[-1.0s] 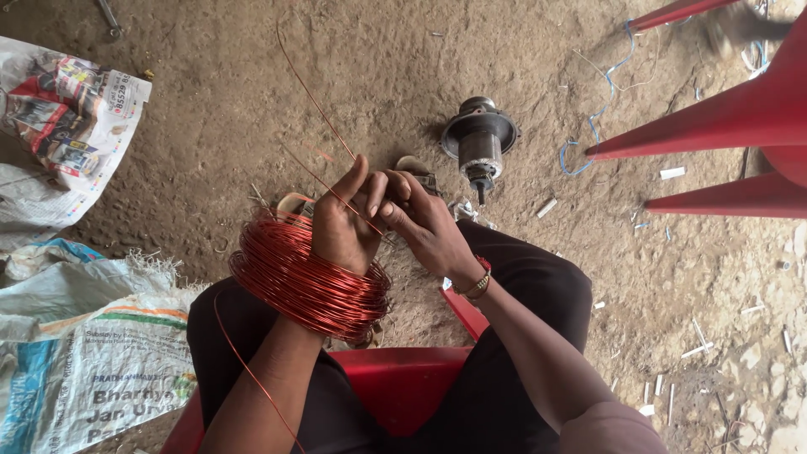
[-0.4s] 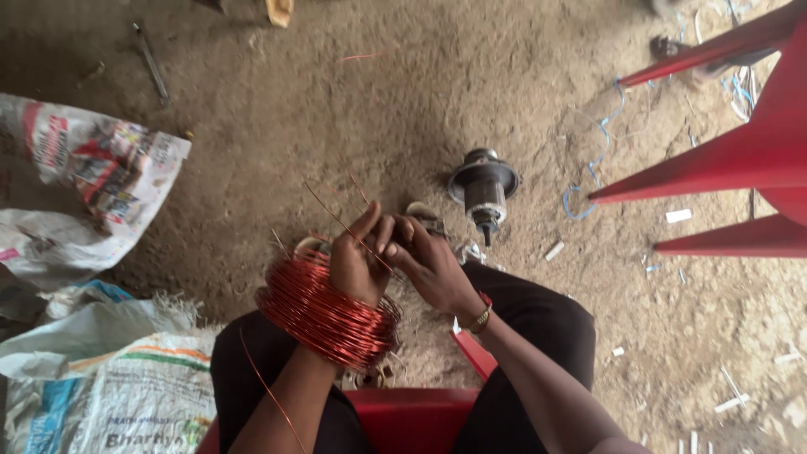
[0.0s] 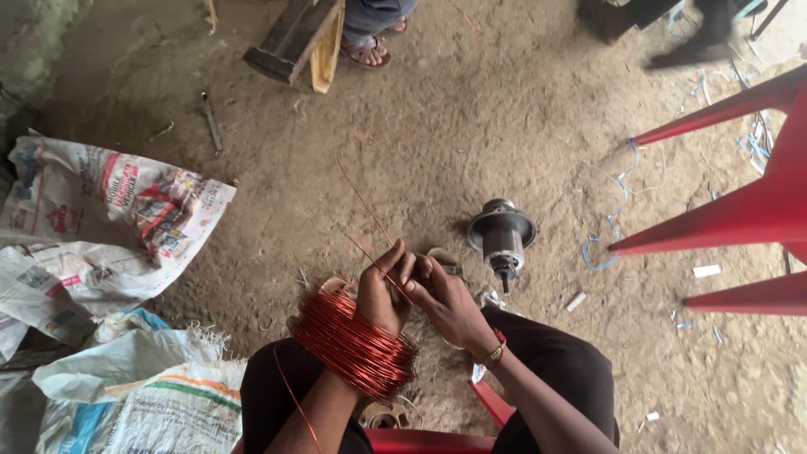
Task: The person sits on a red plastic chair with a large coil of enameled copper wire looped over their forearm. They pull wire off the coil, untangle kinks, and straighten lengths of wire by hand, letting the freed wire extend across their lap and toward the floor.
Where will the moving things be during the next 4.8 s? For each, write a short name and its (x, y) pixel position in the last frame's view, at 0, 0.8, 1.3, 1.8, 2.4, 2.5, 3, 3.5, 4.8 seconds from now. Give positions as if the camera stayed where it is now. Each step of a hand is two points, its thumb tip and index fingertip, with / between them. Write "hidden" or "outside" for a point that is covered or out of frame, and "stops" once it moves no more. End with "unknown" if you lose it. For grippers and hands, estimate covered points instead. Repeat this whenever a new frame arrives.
left hand: (392, 239)/(396, 279) (388, 240)/(401, 271) (386, 238)/(400, 265) (382, 240)/(394, 264) (384, 239)/(397, 261) (383, 238)/(397, 259) stops

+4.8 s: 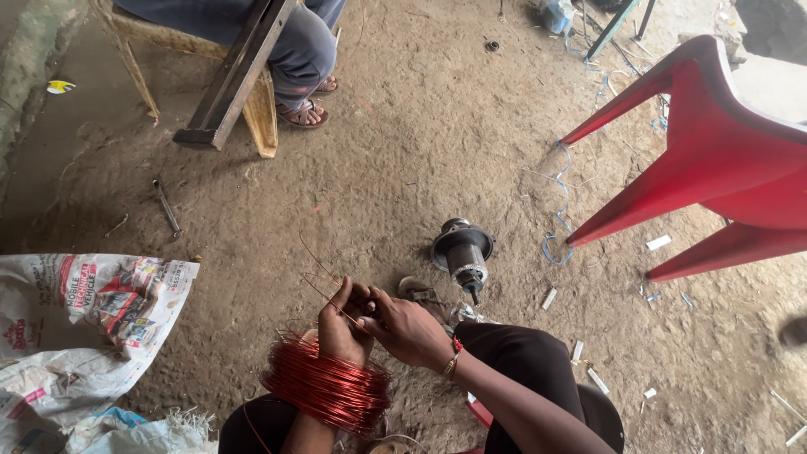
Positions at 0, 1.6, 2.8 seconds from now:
coil of enameled copper wire: (327, 385) (321, 367) hidden
right hand: (359, 323)/(371, 295) (357, 393)/(358, 364) (337, 322)/(338, 289)

